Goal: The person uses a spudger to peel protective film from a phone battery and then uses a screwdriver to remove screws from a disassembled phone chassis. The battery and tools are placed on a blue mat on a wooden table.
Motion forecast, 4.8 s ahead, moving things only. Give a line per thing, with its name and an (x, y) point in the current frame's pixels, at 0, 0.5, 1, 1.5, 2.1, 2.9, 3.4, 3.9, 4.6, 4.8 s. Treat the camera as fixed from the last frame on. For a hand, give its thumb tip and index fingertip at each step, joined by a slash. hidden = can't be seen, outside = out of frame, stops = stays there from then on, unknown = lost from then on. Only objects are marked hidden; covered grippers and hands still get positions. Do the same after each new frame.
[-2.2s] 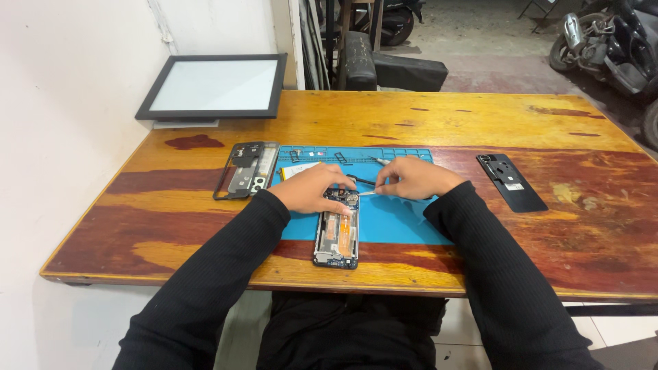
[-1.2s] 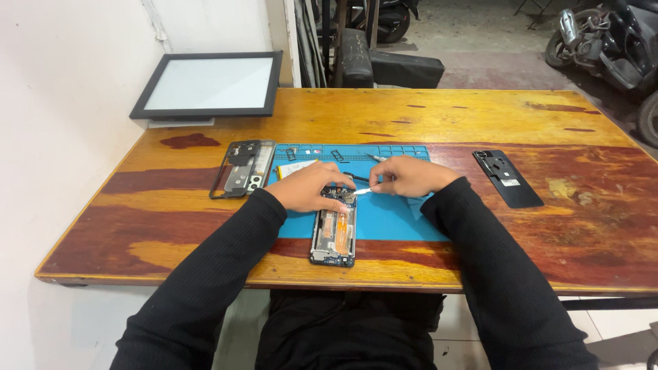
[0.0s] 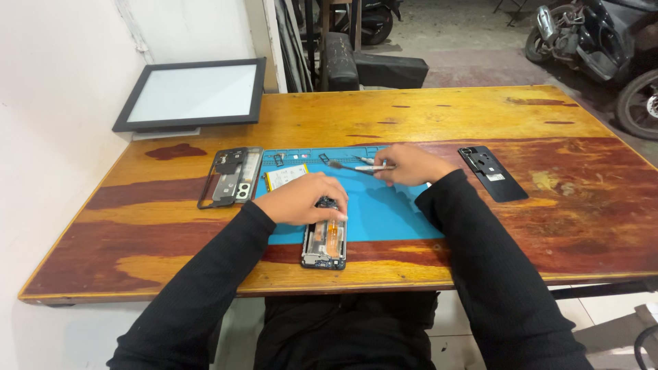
opened phone chassis: (325, 232) (327, 230) (327, 229) (328, 229) (326, 229) (329, 227) (341, 208) (338, 209) (343, 215) (343, 214)
black cleaning brush: (368, 173) (362, 176) (362, 187) (353, 182) (351, 182) (349, 185) (366, 163) (377, 171) (362, 177) (353, 170)
thin metal spudger: (382, 168) (368, 167) (371, 181) (362, 175) (358, 172) (353, 175) (377, 153) (388, 158) (373, 168) (366, 160)
left hand: (343, 222)/(342, 216) (340, 232)/(348, 228) (330, 239)/(343, 229) (320, 249)/(343, 228) (317, 253)/(329, 238) (317, 268)/(340, 217) (341, 246)/(345, 210) (333, 249)/(347, 213) (328, 252)/(347, 217) (328, 253)/(343, 219)
right hand: (378, 178)/(380, 177) (363, 170)/(373, 183) (365, 182)/(387, 194) (355, 178)/(373, 186) (353, 175)/(371, 182) (348, 181)/(367, 186) (371, 157)/(389, 168) (381, 164)/(397, 172) (367, 170)/(384, 179) (360, 165)/(379, 174)

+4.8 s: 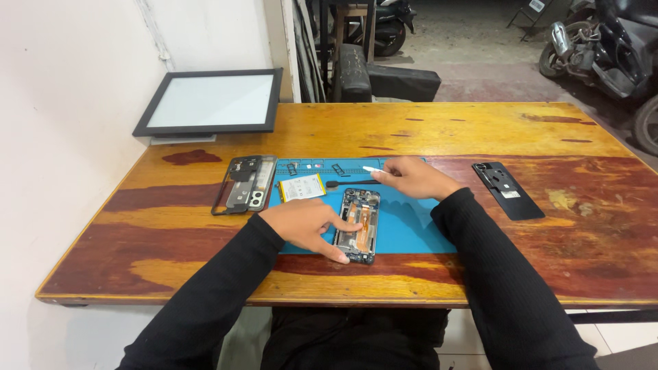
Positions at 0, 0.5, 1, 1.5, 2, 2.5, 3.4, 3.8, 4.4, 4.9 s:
black cleaning brush: (367, 182) (374, 190) (377, 189) (393, 187) (399, 187) (389, 189) (369, 190) (404, 181) (389, 184) (385, 184)
thin metal spudger: (380, 172) (385, 180) (388, 179) (408, 176) (414, 175) (409, 176) (420, 169) (425, 167) (407, 173) (404, 173)
right hand: (375, 177)/(393, 186) (379, 185)/(392, 189) (382, 184)/(398, 190) (398, 183)/(415, 186) (402, 185)/(422, 189) (393, 186)/(413, 187) (374, 189)/(395, 194) (408, 179)/(428, 180) (394, 182)/(413, 184) (389, 182)/(413, 187)

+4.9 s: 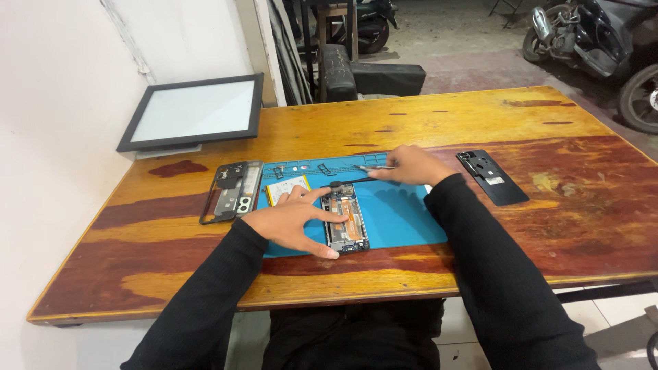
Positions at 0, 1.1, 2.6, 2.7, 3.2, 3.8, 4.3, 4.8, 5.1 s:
black cleaning brush: (369, 179) (356, 182) (379, 176) (365, 181) (377, 179) (367, 182) (370, 182) stops
thin metal spudger: (387, 166) (372, 170) (398, 162) (384, 168) (396, 166) (387, 167) (389, 167) stops
right hand: (372, 177)/(397, 180) (361, 181)/(384, 184) (384, 174)/(406, 171) (371, 181)/(395, 180) (383, 178)/(405, 173) (374, 182)/(397, 179) (377, 181)/(399, 177) stops

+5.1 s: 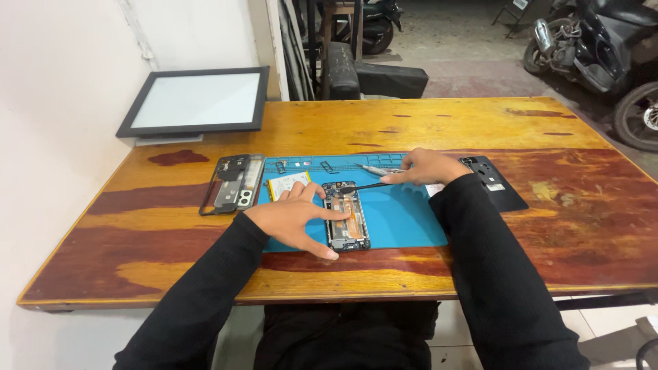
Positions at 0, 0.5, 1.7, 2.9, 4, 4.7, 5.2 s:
black cleaning brush: (378, 185) (376, 182) (382, 183) (385, 179) (383, 181) (364, 186) (375, 183)
right hand: (385, 184)/(407, 179) (385, 181)/(406, 178) (389, 183)/(413, 165) (390, 178)/(417, 178) (388, 181)/(413, 171) (371, 187)/(394, 182) (382, 184)/(407, 176)

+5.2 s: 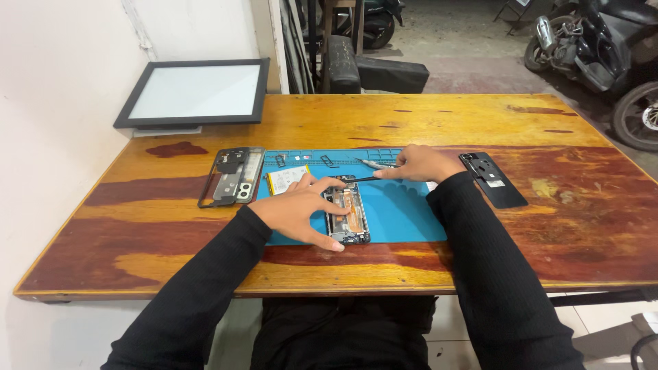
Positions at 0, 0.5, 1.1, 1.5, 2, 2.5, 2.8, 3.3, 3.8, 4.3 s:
thin metal spudger: (394, 164) (387, 166) (389, 165) (389, 166) (389, 168) (384, 168) (382, 165) (367, 145) (384, 119) (376, 129)
white phone battery with yellow edge: (290, 179) (290, 179) (290, 179) (290, 179) (290, 179) (290, 179) (277, 183) (276, 186) (284, 189) (285, 186)
left hand: (332, 255)/(341, 217) (334, 253)/(342, 215) (335, 253)/(343, 214) (338, 247)/(349, 209) (335, 254)/(359, 192) (342, 245)/(358, 189) (342, 242)/(344, 194) (350, 239)/(324, 196) (311, 177)/(308, 164) (289, 205)/(299, 178)
right hand: (381, 179)/(406, 171) (372, 175)/(398, 178) (373, 178)/(402, 181) (367, 181)/(393, 185) (374, 179)/(400, 180) (376, 188)/(393, 182) (385, 167)/(376, 160) (373, 147)/(364, 135) (374, 129)/(373, 137) (365, 142)/(370, 151)

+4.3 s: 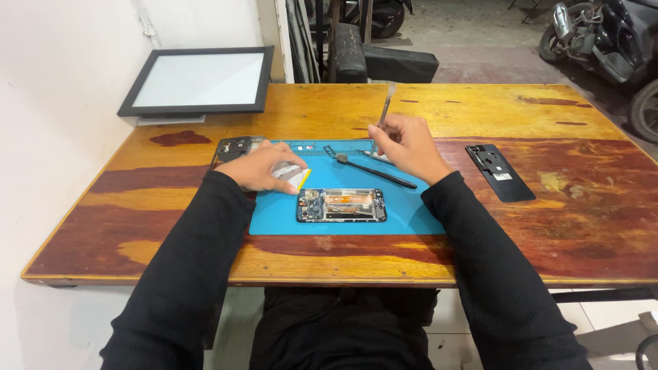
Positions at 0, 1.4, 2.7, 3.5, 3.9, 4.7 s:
opened phone chassis: (341, 205) (316, 202) stops
thin metal spudger: (383, 118) (369, 159) (379, 161) (361, 160) (370, 159) (389, 131)
left hand: (294, 195)/(304, 168) (335, 223)/(342, 187) (339, 225)/(344, 195) (336, 226)/(342, 196) (337, 225)/(343, 195) (350, 213)/(351, 186)
right hand: (372, 132)/(377, 142) (356, 173)/(361, 178) (366, 177)/(367, 181) (352, 174)/(359, 180) (357, 170)/(360, 181) (380, 143)/(384, 155)

